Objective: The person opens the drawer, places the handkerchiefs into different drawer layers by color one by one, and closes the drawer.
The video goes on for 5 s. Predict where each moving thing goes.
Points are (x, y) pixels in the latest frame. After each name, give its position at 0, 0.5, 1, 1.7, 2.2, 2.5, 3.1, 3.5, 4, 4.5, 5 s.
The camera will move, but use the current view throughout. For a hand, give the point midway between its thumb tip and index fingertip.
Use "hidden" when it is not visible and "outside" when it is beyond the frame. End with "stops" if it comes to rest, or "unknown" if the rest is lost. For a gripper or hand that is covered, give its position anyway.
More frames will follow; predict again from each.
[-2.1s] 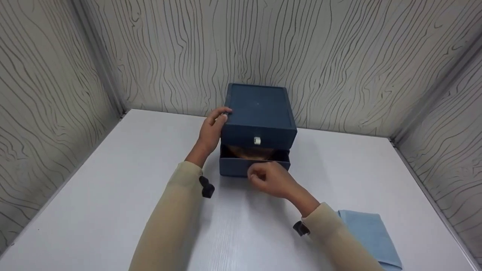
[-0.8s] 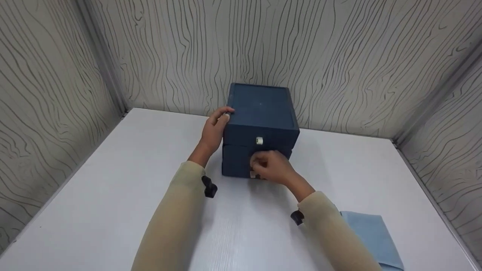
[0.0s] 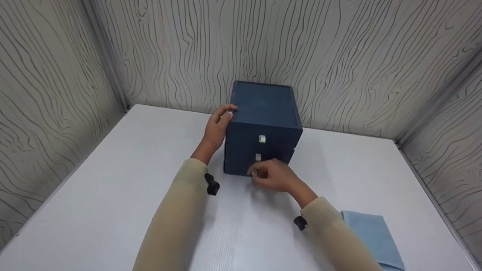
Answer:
dark blue drawer with white tab: (252, 169) (253, 169) (253, 168) (253, 169) (253, 171) (255, 172) (255, 175) (255, 177) (255, 178) (255, 180) (255, 183)
right hand: (258, 183) (256, 182) (255, 183) (257, 185) (257, 190) (258, 194) (259, 200) (259, 204) (258, 207) (258, 211) (258, 215)

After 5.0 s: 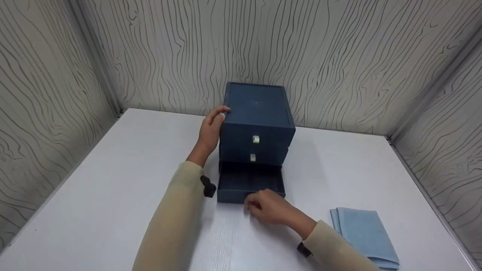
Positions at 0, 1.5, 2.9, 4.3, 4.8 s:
right hand: (254, 215) (255, 233) (285, 208) (362, 212) (364, 218)

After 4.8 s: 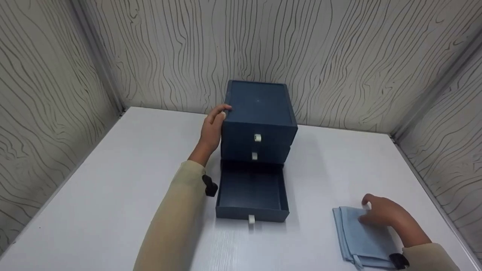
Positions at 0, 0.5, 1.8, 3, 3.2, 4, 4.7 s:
light blue folded handkerchief: (365, 236) (366, 236) (350, 234) (303, 170) (290, 169) (259, 162) (248, 170)
right hand: (367, 217) (367, 219) (350, 215) (321, 166) (308, 164) (276, 161) (264, 170)

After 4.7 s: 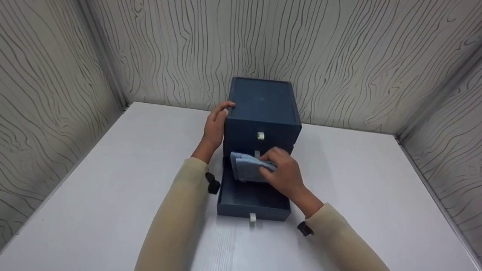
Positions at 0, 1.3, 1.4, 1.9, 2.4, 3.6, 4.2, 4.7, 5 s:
light blue folded handkerchief: (251, 168) (244, 180) (244, 180) (245, 180) stops
right hand: (267, 169) (258, 192) (258, 193) (260, 196) (259, 196) (256, 214) (255, 228) (253, 232) (253, 234)

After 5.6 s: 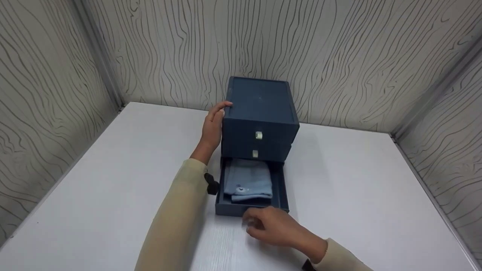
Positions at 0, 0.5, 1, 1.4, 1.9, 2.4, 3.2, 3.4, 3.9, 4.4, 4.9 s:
dark blue drawer with white tab: (252, 202) (251, 201) (252, 201) (252, 199) (252, 196) (253, 192) (252, 181) (252, 177) (252, 172) (252, 169) (251, 166)
right hand: (251, 232) (252, 231) (255, 226) (255, 225) (256, 222) (257, 217) (255, 203) (255, 200) (255, 193) (255, 188) (254, 186)

